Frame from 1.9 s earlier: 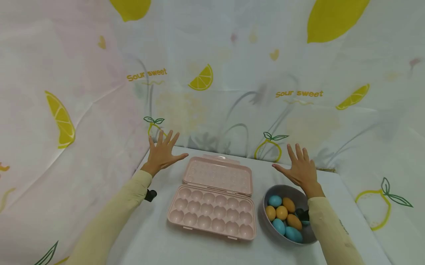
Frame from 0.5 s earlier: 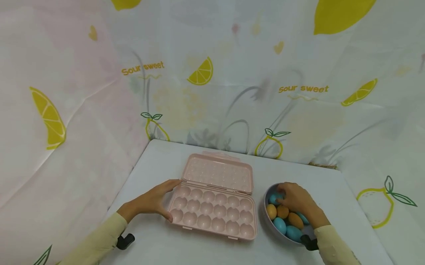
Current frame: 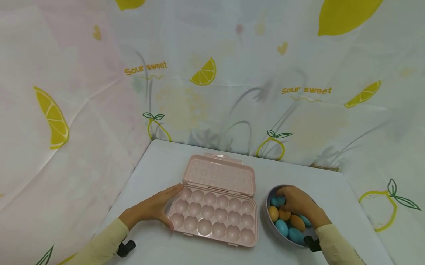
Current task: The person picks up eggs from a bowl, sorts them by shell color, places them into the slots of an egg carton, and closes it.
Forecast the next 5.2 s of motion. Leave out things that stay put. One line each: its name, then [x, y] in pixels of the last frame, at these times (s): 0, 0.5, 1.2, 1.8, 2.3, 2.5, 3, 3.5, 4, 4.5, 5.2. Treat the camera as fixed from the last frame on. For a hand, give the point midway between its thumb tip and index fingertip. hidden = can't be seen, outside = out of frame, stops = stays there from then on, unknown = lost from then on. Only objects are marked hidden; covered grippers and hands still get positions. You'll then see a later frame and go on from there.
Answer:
blue egg: [278, 201] [277, 201] [276, 201] [278, 200] [277, 191] [269, 187] [239, 181] [211, 183] [191, 189] [188, 191] [185, 194]
right hand: [274, 203] [272, 203] [272, 202] [274, 201] [272, 191] [264, 187] [235, 181] [206, 183] [185, 190] [182, 192] [179, 194]

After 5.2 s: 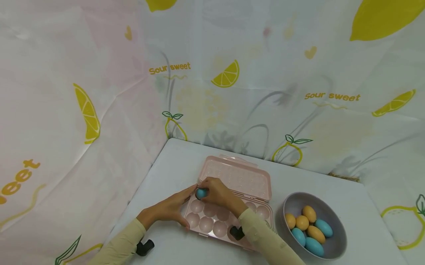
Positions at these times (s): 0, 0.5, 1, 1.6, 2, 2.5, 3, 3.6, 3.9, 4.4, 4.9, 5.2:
blue egg: [324, 228] [324, 228] [324, 228] [324, 228] [324, 228] [324, 228] [327, 231] [326, 232] [323, 231] [322, 229] [314, 208] [300, 195]
right hand: [196, 194] [199, 193] [234, 191] [286, 191] [306, 201] [319, 217] [318, 222] [321, 225] [318, 228] [320, 231] [308, 213] [293, 196]

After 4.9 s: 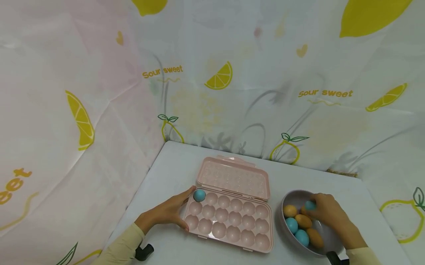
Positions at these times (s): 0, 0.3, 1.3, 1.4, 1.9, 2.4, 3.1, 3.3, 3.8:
blue egg: [311, 205] [296, 193] [242, 186] [237, 188] [223, 192] [217, 194] [212, 196] stops
right hand: [306, 211] [290, 194] [236, 187] [231, 187] [217, 193] [211, 195] [206, 197] stops

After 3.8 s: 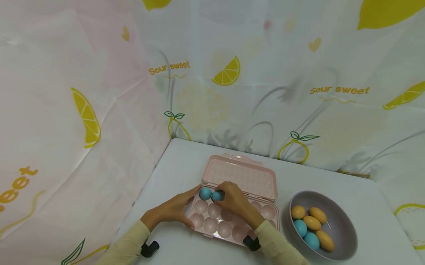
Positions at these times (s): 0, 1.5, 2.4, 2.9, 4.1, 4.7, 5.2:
blue egg: [301, 227] [301, 227] [301, 227] [302, 230] [301, 226] [301, 219] [293, 204]
right hand: [211, 197] [260, 196] [296, 222] [297, 232] [294, 227] [294, 221] [288, 205]

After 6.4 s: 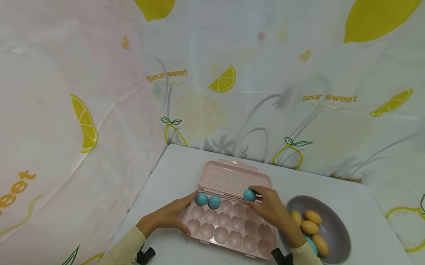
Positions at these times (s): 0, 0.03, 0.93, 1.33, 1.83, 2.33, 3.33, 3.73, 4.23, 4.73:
blue egg: [250, 195] [248, 195] [235, 201] [230, 203] [227, 205] stops
right hand: [244, 197] [243, 197] [229, 203] [225, 204] [222, 206] [225, 205] [246, 205] [268, 208] [287, 218] [301, 227]

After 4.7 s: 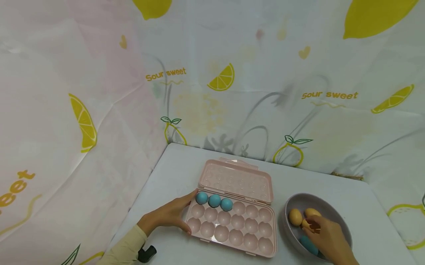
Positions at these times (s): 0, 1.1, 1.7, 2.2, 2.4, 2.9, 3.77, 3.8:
blue egg: [309, 245] [308, 239] [309, 238] [309, 232] [308, 227] [306, 219] [276, 201] [275, 200]
right hand: [301, 225] [304, 240] [303, 240] [304, 234] [303, 226] [300, 218] [271, 202] [270, 201]

